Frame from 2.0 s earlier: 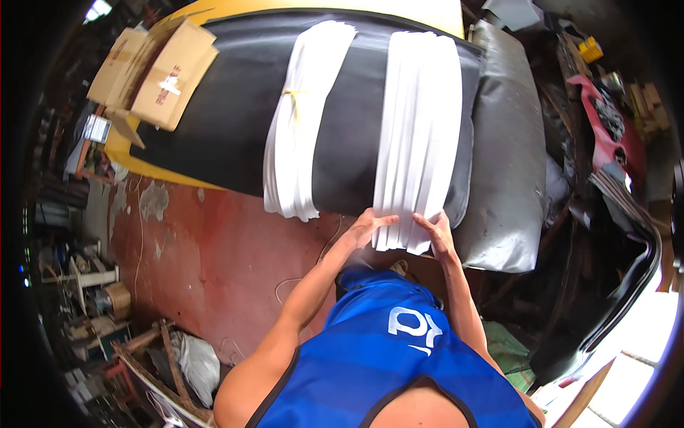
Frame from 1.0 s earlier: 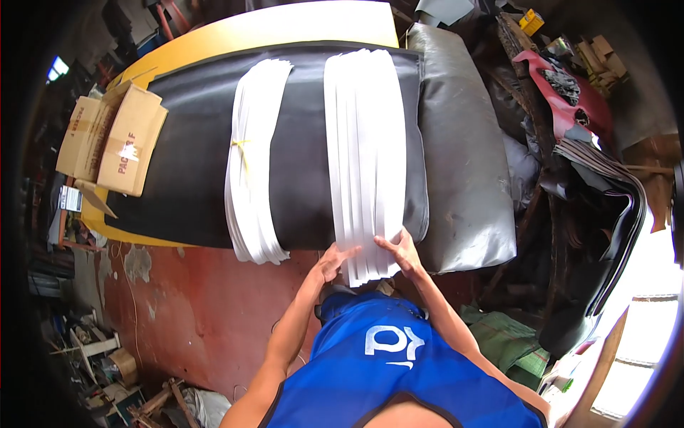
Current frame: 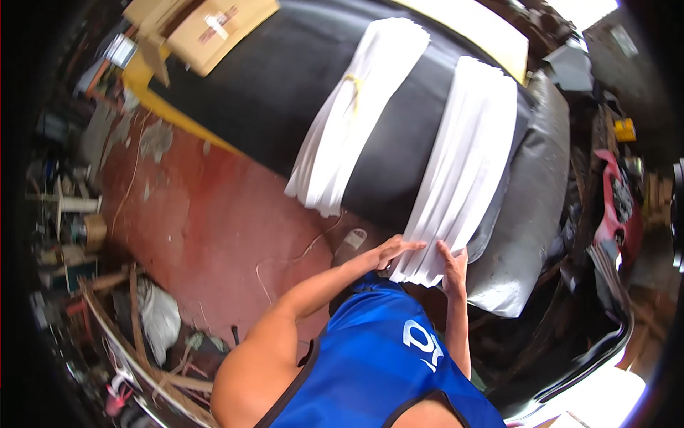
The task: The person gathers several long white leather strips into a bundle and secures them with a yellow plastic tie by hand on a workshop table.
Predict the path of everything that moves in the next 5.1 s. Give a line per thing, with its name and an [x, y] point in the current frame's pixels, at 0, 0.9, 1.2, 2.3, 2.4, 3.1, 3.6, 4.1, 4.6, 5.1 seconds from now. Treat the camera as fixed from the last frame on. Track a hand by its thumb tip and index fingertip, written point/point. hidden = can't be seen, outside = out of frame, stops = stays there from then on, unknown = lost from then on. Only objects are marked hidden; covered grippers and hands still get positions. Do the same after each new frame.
bunch of long white leather strips: [473, 173] [477, 172] [480, 172] [479, 183] [479, 183] [476, 183] [477, 181] [481, 183] [490, 191] [488, 187]
left hand: [424, 243]/[425, 246] [424, 242]/[422, 246] [423, 240]/[421, 245] [425, 243]/[423, 242] [424, 242]/[422, 240] [423, 246]/[416, 237] [422, 243]/[417, 237] [419, 242]/[415, 232] [423, 242]/[412, 233] [416, 241]/[399, 235]
right hand: [440, 243]/[449, 234] [439, 242]/[450, 230] [439, 242]/[449, 232] [441, 242]/[454, 236] [442, 243]/[454, 236] [441, 243]/[454, 237] [443, 244]/[460, 238] [449, 249]/[459, 244] [461, 253]/[467, 245] [452, 251]/[462, 244]

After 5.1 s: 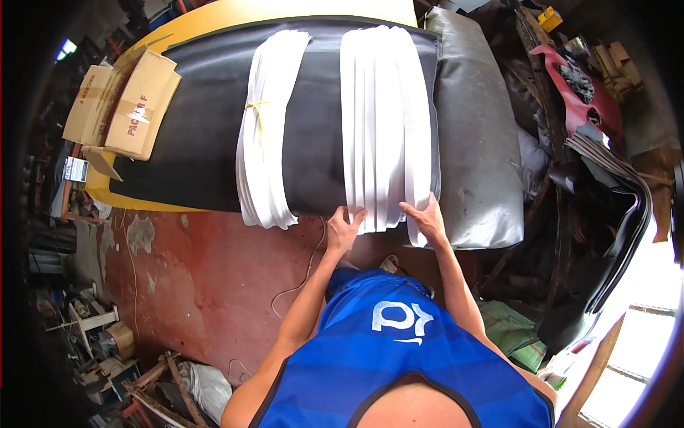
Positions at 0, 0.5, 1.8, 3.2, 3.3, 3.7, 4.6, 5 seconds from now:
bunch of long white leather strips: [409, 131] [408, 129] [418, 136] [418, 139] [419, 139] [426, 140] [416, 137] [417, 138]
left hand: [366, 212]/[352, 215] [367, 213]/[354, 214] [417, 206]/[400, 199] [421, 219]/[408, 205] [421, 220]/[414, 213] [428, 222]/[426, 224] [433, 229]/[427, 222] [432, 229]/[430, 227]
right hand: [402, 205]/[414, 195] [393, 206]/[413, 194] [413, 200]/[416, 194] [407, 203]/[409, 195] [407, 203]/[409, 195] [413, 205]/[415, 198] [411, 203]/[413, 198] [416, 210]/[412, 214]

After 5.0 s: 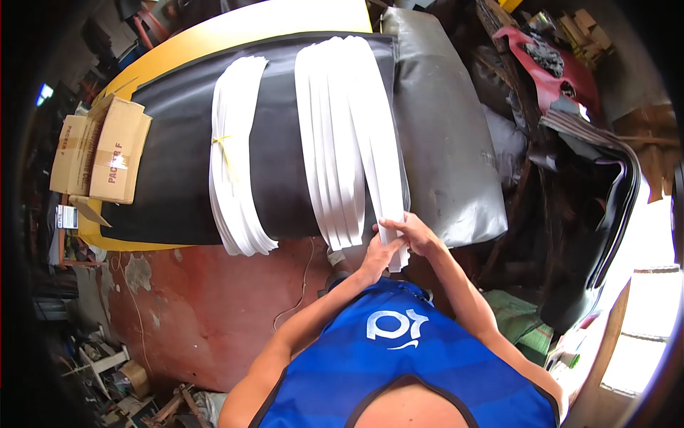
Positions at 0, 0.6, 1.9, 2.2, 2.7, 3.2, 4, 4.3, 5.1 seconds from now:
bunch of long white leather strips: [376, 148] [389, 162] [395, 177] [398, 180] [405, 182] [408, 200] [406, 192] [403, 189] [401, 177]
left hand: [404, 237]/[403, 234] [389, 232]/[402, 237] [399, 281]/[402, 282] [400, 283]/[405, 285] [402, 282]/[408, 281] [398, 277]/[410, 269] [397, 278]/[401, 271] [405, 278]/[404, 276] [384, 261]/[386, 254]
right hand: [384, 221]/[382, 224] [380, 226]/[382, 219] [400, 167]/[371, 173] [402, 184]/[376, 189] [407, 249]/[379, 260] [396, 255]/[384, 257] [397, 257]/[382, 258] [400, 262]/[388, 258] [403, 270]/[402, 255]

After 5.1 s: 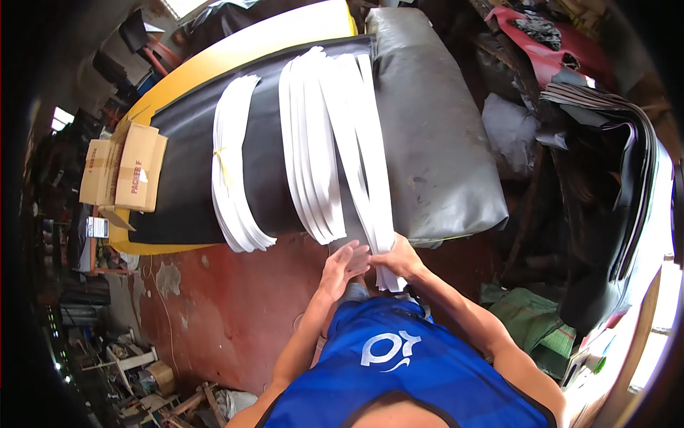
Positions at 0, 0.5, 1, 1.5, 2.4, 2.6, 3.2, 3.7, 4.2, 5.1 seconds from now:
bunch of long white leather strips: [366, 166] [362, 169] [408, 265] [464, 389] outside outside outside outside outside outside
left hand: [354, 250]/[364, 245] [347, 174]/[396, 172] [369, 145]/[402, 146] [479, 291]/[500, 286] [579, 414]/[582, 408] [576, 423]/[580, 418] outside outside outside outside
right hand: [372, 259]/[375, 244] [378, 272]/[387, 256] [408, 400]/[422, 378] outside outside outside outside outside outside outside

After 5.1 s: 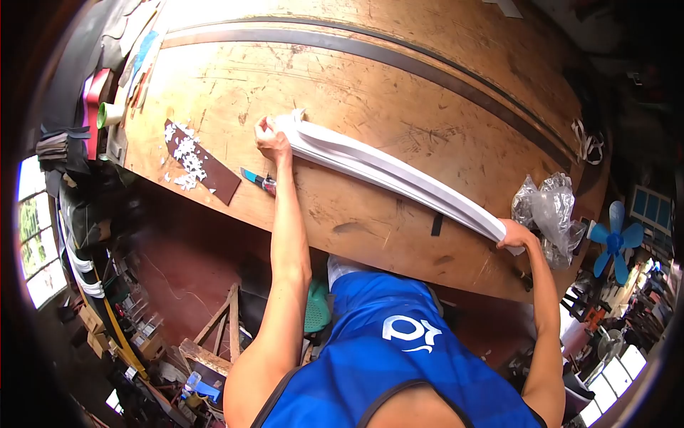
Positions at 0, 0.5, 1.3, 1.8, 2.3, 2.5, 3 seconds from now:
bunch of long white leather strips: [395, 175] [407, 181] [425, 189] [430, 196] [419, 193] [416, 195] [407, 192]
left hand: [269, 121]/[265, 119] [296, 148]/[305, 134] [300, 144]/[299, 139] [306, 146]/[305, 138] [310, 140]/[317, 135] [314, 140]/[319, 134] [314, 148]/[322, 127]
right hand: [498, 248]/[493, 228] [497, 246]/[498, 227] [497, 240]/[505, 218] [457, 210]/[465, 189] [348, 166]/[348, 139] [327, 169]/[333, 136] [332, 153]/[339, 139]

